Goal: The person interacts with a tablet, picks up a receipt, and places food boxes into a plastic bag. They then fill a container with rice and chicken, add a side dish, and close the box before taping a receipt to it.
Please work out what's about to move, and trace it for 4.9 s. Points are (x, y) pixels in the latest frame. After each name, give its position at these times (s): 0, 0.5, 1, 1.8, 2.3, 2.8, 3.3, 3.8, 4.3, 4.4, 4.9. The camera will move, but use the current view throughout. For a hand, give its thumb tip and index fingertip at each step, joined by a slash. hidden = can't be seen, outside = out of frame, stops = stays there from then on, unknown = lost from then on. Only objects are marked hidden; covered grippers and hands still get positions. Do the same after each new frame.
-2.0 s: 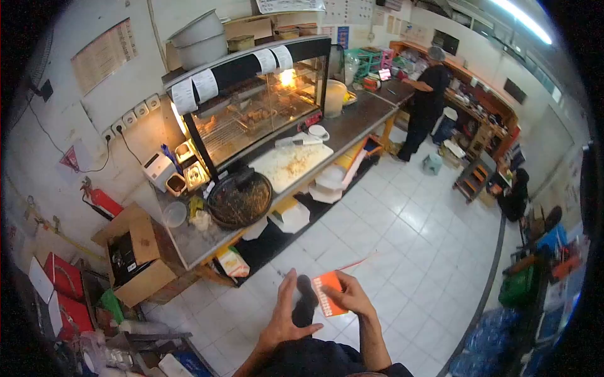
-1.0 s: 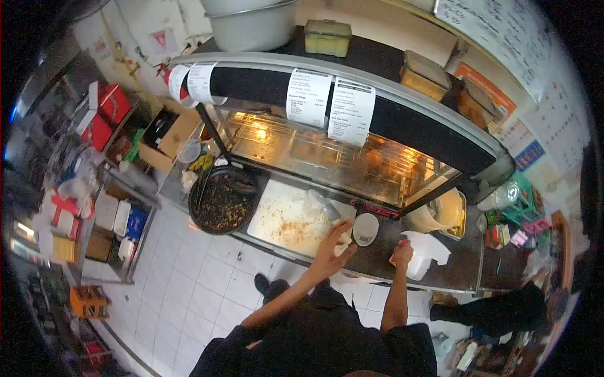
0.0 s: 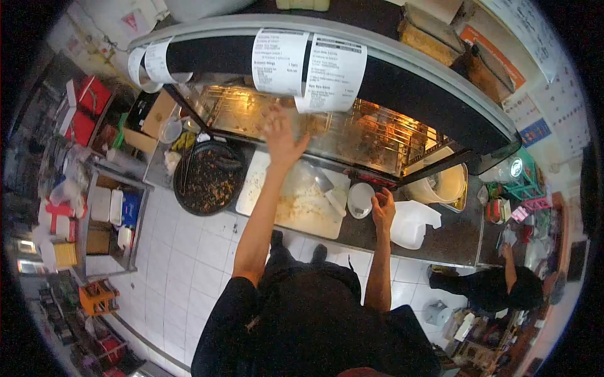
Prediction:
sliding glass door: (307, 130) (261, 119) stops
clear plastic glove: (300, 179) (301, 170) (298, 178) (330, 187) (307, 185) (331, 162) (323, 145) (316, 131) (322, 128) (327, 128) (340, 144)
left hand: (309, 133)/(282, 106) (230, 199)/(219, 190) (302, 194)/(300, 183) (343, 225)/(345, 218) (324, 218)/(326, 214) (319, 234)/(318, 224) (249, 273)/(243, 267) (248, 265)/(243, 258) (297, 207)/(300, 198) (310, 184)/(311, 175) (319, 146)/(325, 144)
right hand: (372, 197)/(383, 188) (299, 164)/(309, 148) (310, 194)/(303, 190) (354, 179)/(324, 170) (322, 169)/(293, 166) (323, 149)/(333, 137) (323, 102)/(317, 94) (312, 119)/(311, 108) (314, 123)/(313, 112) (316, 124)/(314, 113) (321, 135)/(324, 123)

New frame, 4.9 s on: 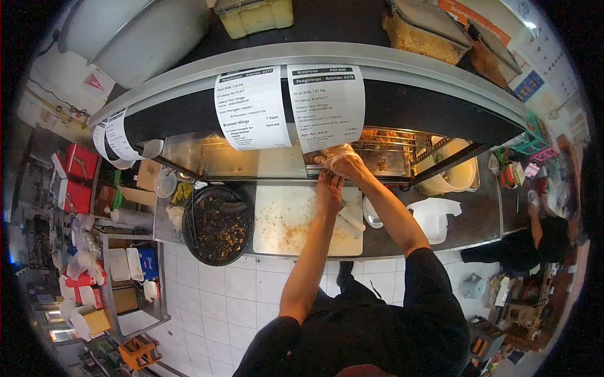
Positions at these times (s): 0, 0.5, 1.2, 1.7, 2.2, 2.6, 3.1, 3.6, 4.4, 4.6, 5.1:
clear plastic glove: (342, 159) (343, 158) (428, 224) (437, 228) (345, 243) (191, 280) (110, 202) (65, 158) (76, 143) (77, 139) (62, 143)
fried chicken pieces: (326, 156) (332, 156) (419, 209) (437, 219) (433, 229) stops
red cooler lid with blue sticker: hidden hidden hidden hidden hidden hidden (45, 189) (52, 173) (50, 186) stops
left hand: (322, 170)/(326, 165) (327, 172)/(330, 165) (322, 160)/(324, 158) (316, 147)/(307, 145) (258, 273)/(262, 266) (164, 294)/(167, 286) (108, 267)/(112, 263) (73, 239)/(74, 237) (61, 175)/(59, 176) (65, 167)/(62, 168) (63, 162)/(57, 165)
right hand: (320, 159)/(320, 144) (323, 156)/(330, 148) (424, 211)/(422, 198) (428, 227)/(435, 213) (324, 241)/(324, 231) (179, 284)/(180, 278) (105, 205)/(106, 201) (58, 164)/(62, 152) (73, 146)/(76, 140) (73, 144)/(76, 139) (58, 143)/(60, 144)

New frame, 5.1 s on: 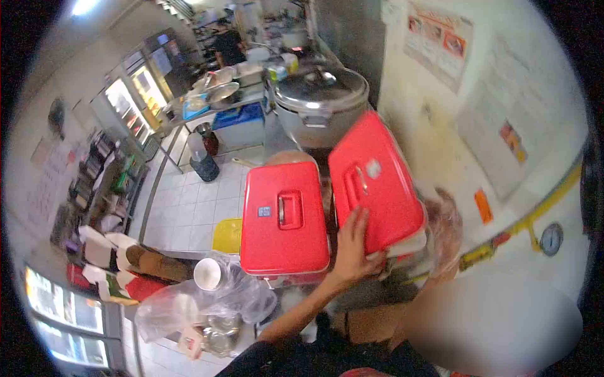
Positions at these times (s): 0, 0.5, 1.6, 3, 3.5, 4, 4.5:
clear plastic glove: (444, 226) (372, 205) hidden hidden hidden hidden hidden
red cooler lid with white sticker: (375, 184) (325, 191) (361, 184) hidden hidden hidden hidden
left hand: (381, 250)/(366, 213) (335, 247)/(331, 241) (379, 247)/(368, 210) unknown
right hand: (441, 200)/(433, 189) (364, 216)/(360, 202) (400, 205)/(401, 192) unknown

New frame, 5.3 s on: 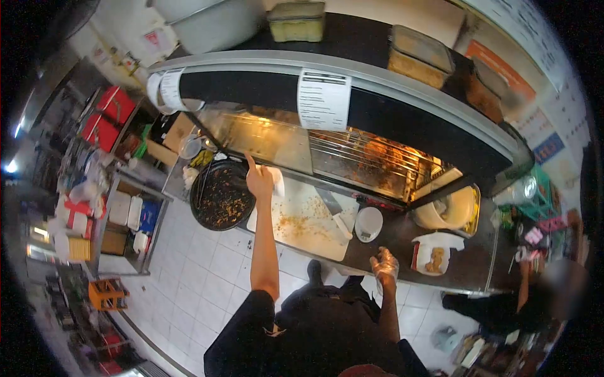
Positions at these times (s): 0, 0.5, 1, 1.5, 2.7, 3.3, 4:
sliding glass door: (269, 141) (300, 157) (372, 167) hidden hidden hidden hidden
clear plastic glove: (385, 267) (388, 290) (450, 269) (439, 198) (474, 250) (476, 227) (464, 226)
printed order receipt: (275, 181) (352, 195) (409, 230) (438, 226) (448, 249) (455, 248) (453, 257)
left hand: (266, 167)/(246, 153) (346, 181)/(321, 161) (411, 210)/(401, 183) (427, 238)/(421, 220) (437, 265)/(434, 243) (445, 264)/(438, 245) (443, 273)/(436, 255)
right hand: (373, 260)/(382, 250) (379, 280)/(390, 275) (445, 259)/(451, 254) (436, 199)/(433, 196) (467, 241)/(463, 243) (471, 220)/(471, 219) (457, 221)/(456, 225)

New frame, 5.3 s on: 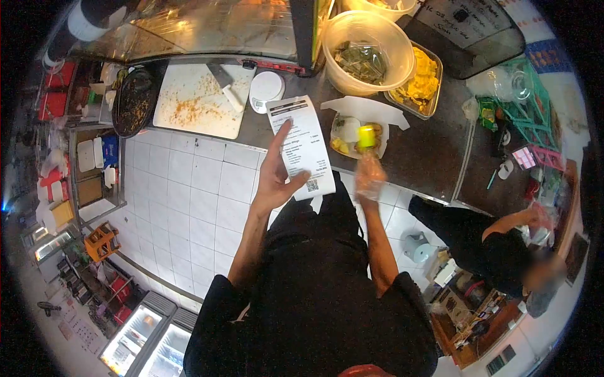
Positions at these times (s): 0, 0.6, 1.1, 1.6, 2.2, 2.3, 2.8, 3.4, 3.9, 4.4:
orange and white takeout box: (360, 132) (360, 132) (392, 141) (431, 156) stops
clear plastic glove: (370, 177) (424, 153) (414, 163) (514, 156) (519, 151) (505, 167) (474, 205) (482, 200) (483, 201) (471, 195)
printed order receipt: (301, 147) (335, 146) (468, 157) (479, 150) (455, 140) (457, 139) (479, 168) (465, 176) (464, 174) (453, 164)
green plastic scoop: (366, 138) (405, 81) stops
teal pen: (492, 178) (492, 178) (492, 178) (492, 178) (492, 178) (492, 178) (492, 178) (492, 178) (481, 187) (462, 184)
left hand: (309, 171)/(288, 122) (344, 178)/(319, 121) (459, 179)/(448, 128) (468, 168)/(461, 130) (448, 158)/(430, 131) (451, 156)/(432, 128) (472, 181)/(480, 159) (453, 184)/(459, 168) (464, 182)/(465, 165) (451, 178)/(453, 162)
right hand: (361, 162)/(364, 157) (412, 135)/(413, 135) (411, 156)/(409, 157) (513, 142)/(511, 145) (515, 138)/(512, 139) (500, 161)/(495, 162) (468, 195)/(462, 184) (481, 187)/(481, 190) (482, 190)/(481, 189) (465, 185)/(465, 181)

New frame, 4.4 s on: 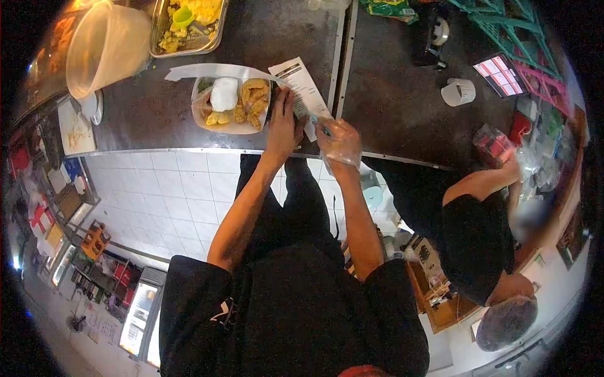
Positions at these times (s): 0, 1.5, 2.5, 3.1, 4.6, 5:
orange and white takeout box: (231, 101) (231, 101) (231, 101) (224, 99) (245, 98) (245, 101)
clear plastic glove: (340, 144) (254, 189) (88, 146) (79, 123) (80, 134) (80, 134)
teal pen: (321, 126) (369, 77) stops
left hand: (302, 118)/(292, 92) (287, 222)/(286, 190) (94, 154)/(109, 135) (87, 127)/(93, 118) (186, 99)/(188, 86) (193, 99)/(197, 88)
right hand: (321, 129)/(324, 120) (261, 116)/(265, 100) (89, 141)/(98, 123) (178, 115)/(185, 94) (271, 117)/(274, 96) (270, 121)/(275, 100)

